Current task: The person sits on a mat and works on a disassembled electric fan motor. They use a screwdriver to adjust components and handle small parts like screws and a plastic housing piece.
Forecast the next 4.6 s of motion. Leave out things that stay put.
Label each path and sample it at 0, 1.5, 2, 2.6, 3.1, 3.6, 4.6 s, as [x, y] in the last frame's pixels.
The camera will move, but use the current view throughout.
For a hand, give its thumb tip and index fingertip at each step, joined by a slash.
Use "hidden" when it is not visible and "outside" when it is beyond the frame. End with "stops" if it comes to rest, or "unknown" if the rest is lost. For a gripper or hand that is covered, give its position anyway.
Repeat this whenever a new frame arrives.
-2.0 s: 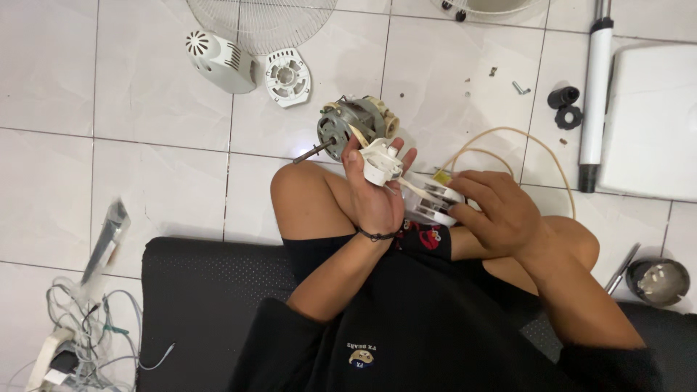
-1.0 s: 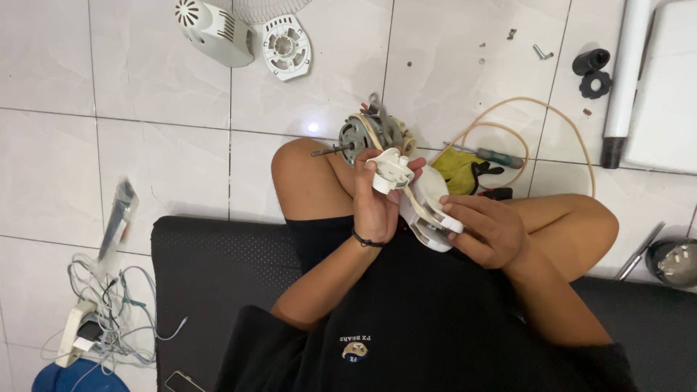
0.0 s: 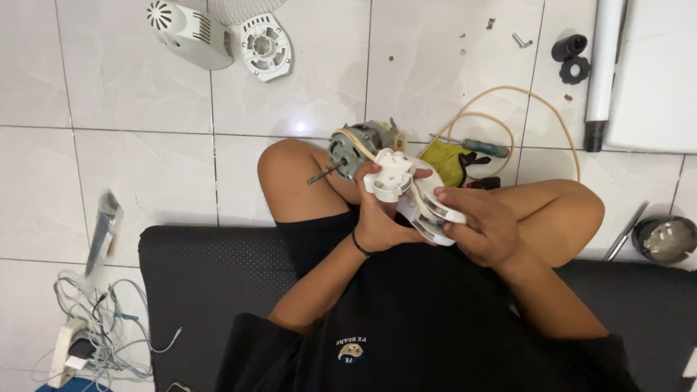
grey metal fan motor: [360, 149] [363, 154] [360, 156] [361, 154] [362, 159] [364, 163] [382, 144]
white plastic pivot bracket: [390, 176] [393, 194] [393, 197] [393, 193] [392, 193] [394, 197] [421, 211]
white plastic fan neck housing: [431, 208] [431, 216] [431, 215] [431, 214] [427, 218] [432, 222] [434, 227]
left hand: [431, 240]/[383, 169] [434, 261]/[387, 190] [439, 261]/[387, 192] [438, 261]/[388, 188] [434, 260]/[389, 185] [434, 264]/[387, 193] [424, 252]/[408, 200]
right hand: [442, 223]/[453, 220] [446, 240]/[438, 234] [454, 234]/[440, 235] [458, 235]/[442, 232] [455, 238]/[438, 234] [459, 246]/[436, 238] [421, 234]/[434, 197]

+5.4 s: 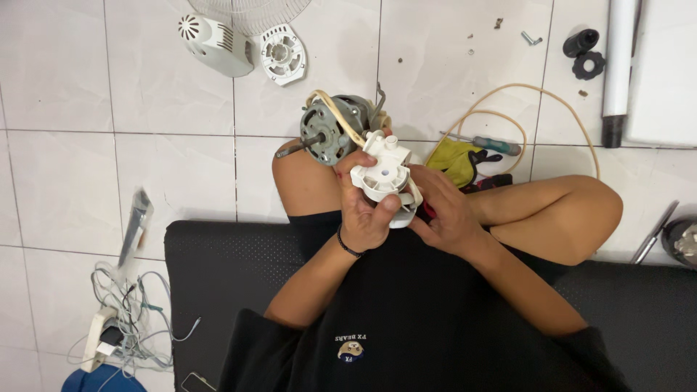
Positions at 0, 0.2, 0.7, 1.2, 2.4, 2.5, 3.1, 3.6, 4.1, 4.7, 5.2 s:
grey metal fan motor: [339, 128] [335, 129] [335, 124] [329, 118] [341, 111] [340, 112] [341, 107] [342, 106] [339, 110] [339, 115] [345, 112]
white plastic pivot bracket: [381, 168] [380, 168] [371, 160] [369, 154] [385, 147] [384, 147] [386, 140] [387, 140] [385, 143] [384, 146] [394, 141]
white plastic fan neck housing: [404, 203] [405, 201] [404, 185] [405, 176] [408, 182] [407, 183] [410, 178] [411, 180] [410, 184] [409, 186] [417, 186]
green and grey screwdriver: [488, 144] [488, 144] [488, 144] [488, 144] [488, 144] [488, 144] [519, 138] [538, 101] [513, 107] [513, 109] [588, 174]
left hand: [397, 198]/[371, 159] [395, 196]/[369, 159] [385, 182]/[364, 149] [384, 182]/[357, 149] [397, 175]/[375, 140] [398, 173]/[374, 140] [402, 167]/[376, 132] [401, 167]/[377, 132] [401, 169]/[375, 134] [399, 173]/[374, 137] [412, 166]/[385, 129]
right hand: [400, 218]/[406, 174] [401, 220]/[408, 172] [512, 114]/[515, 108] [477, 95]/[480, 90] [481, 100]/[484, 98] [481, 124]/[488, 118] [526, 154]/[528, 136] [553, 104]/[561, 102] [520, 108]/[534, 103] [525, 108]/[537, 103] [645, 180]/[598, 181]

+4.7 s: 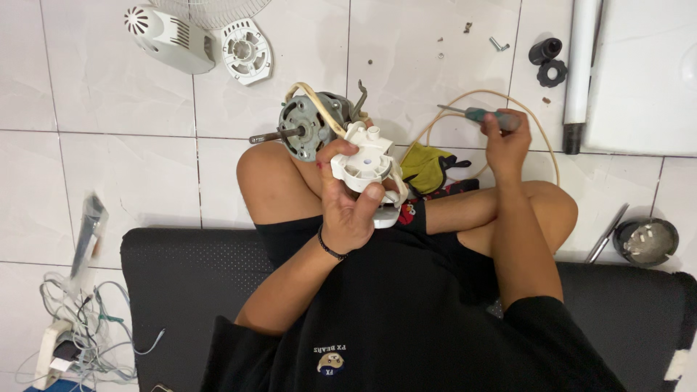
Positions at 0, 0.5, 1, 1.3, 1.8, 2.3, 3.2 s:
grey metal fan motor: [316, 125] [322, 122] [327, 142] [333, 145] stops
white plastic pivot bracket: [363, 158] [373, 152] [377, 175] [381, 183] stops
white plastic fan neck housing: [389, 198] [397, 197] [398, 220] [401, 227] stops
green and grey screwdriver: [479, 115] [551, 183] [514, 240] [507, 244] [504, 245] [500, 252] [496, 276]
left hand: [379, 185]/[352, 148] [391, 177]/[364, 140] [391, 204]/[366, 166] [396, 213]/[375, 172] stops
right hand: [490, 115]/[501, 111] [602, 187]/[561, 187] [568, 254]/[558, 233] [548, 257]/[548, 233] [540, 254]/[543, 234] [532, 253]/[546, 240] [507, 287]/[539, 260]

